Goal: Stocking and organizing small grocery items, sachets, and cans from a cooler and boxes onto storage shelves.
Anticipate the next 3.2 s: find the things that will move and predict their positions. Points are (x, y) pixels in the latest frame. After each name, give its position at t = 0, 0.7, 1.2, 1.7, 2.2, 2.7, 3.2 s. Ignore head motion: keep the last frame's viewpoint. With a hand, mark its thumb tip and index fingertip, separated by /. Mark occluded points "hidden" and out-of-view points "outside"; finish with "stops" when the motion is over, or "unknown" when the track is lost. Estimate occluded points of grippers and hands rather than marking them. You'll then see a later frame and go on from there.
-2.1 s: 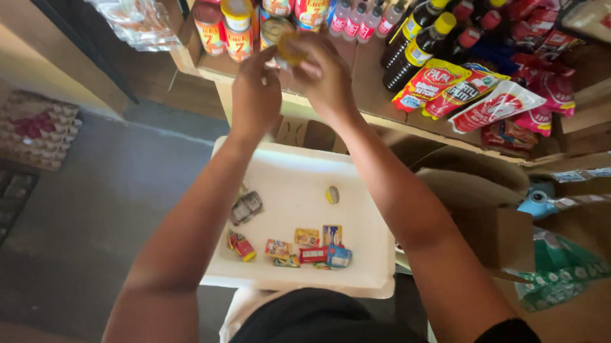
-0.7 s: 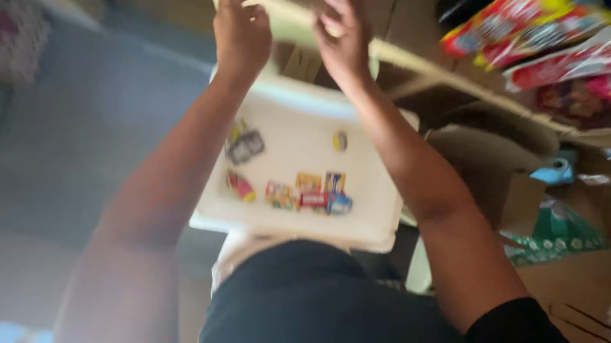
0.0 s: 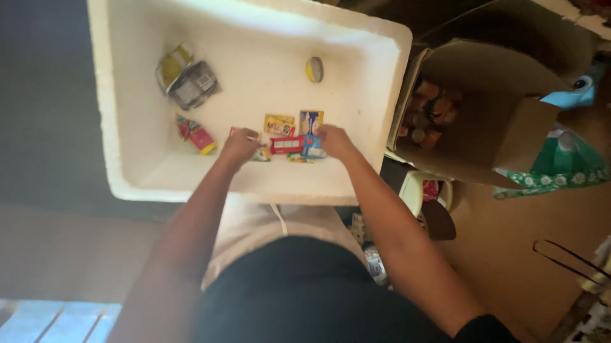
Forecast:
light blue Alaska sachet: (313, 146) (321, 149) (456, 332) outside hidden hidden hidden
left hand: (258, 141)/(255, 135) (287, 151)/(285, 144) (330, 143)/(327, 124) (384, 209)/(385, 185) (364, 186)/(363, 173) (403, 208)/(395, 176) (446, 187)/(399, 141)
right hand: (319, 140)/(315, 134) (316, 153)/(318, 149) (342, 190)/(363, 167) (404, 199)/(399, 185) (420, 195)/(396, 178) (387, 208)/(370, 189) (552, 184)/(503, 117)

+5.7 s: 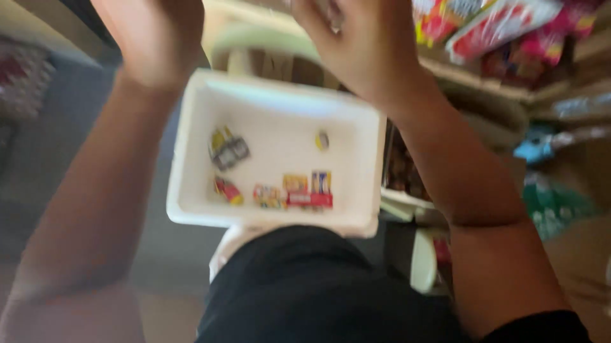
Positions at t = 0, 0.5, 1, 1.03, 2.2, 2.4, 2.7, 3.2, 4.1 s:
navy and gold mayonnaise sachet: (322, 182) (322, 182) (316, 181) (316, 183) (317, 149) (320, 146) (328, 136) (329, 135) (316, 115)

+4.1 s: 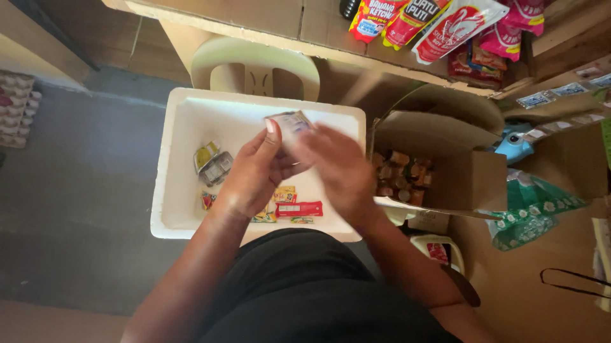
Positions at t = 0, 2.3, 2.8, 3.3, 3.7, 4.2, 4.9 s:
yellow cheese spread sachet: (285, 194) (285, 194) (285, 194) (285, 194) (285, 194) (282, 203) (278, 175)
right hand: (314, 157)/(304, 141) outside unknown

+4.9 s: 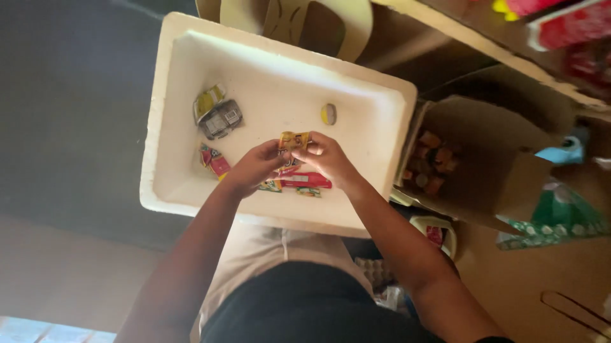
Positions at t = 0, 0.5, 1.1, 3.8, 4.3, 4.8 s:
yellow cheese spread sachet: (294, 148) (360, 159) (420, 193) hidden hidden hidden
left hand: (289, 156)/(289, 141) (338, 158)/(333, 145) (405, 175)/(398, 150) unknown
right hand: (296, 151)/(293, 143) (369, 162)/(366, 138) (420, 166)/(410, 150) unknown

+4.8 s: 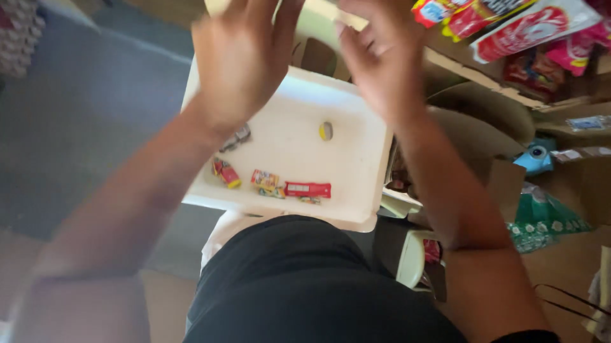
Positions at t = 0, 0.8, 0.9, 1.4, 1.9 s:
clear pouch of yellow oil: (226, 132) (221, 128) (223, 127) (263, 140) (345, 106)
right hand: (343, 25)/(348, 22) (248, 150)/(248, 148) (252, 152)/(252, 151) (268, 140)/(276, 112) (344, 123)/(354, 110)

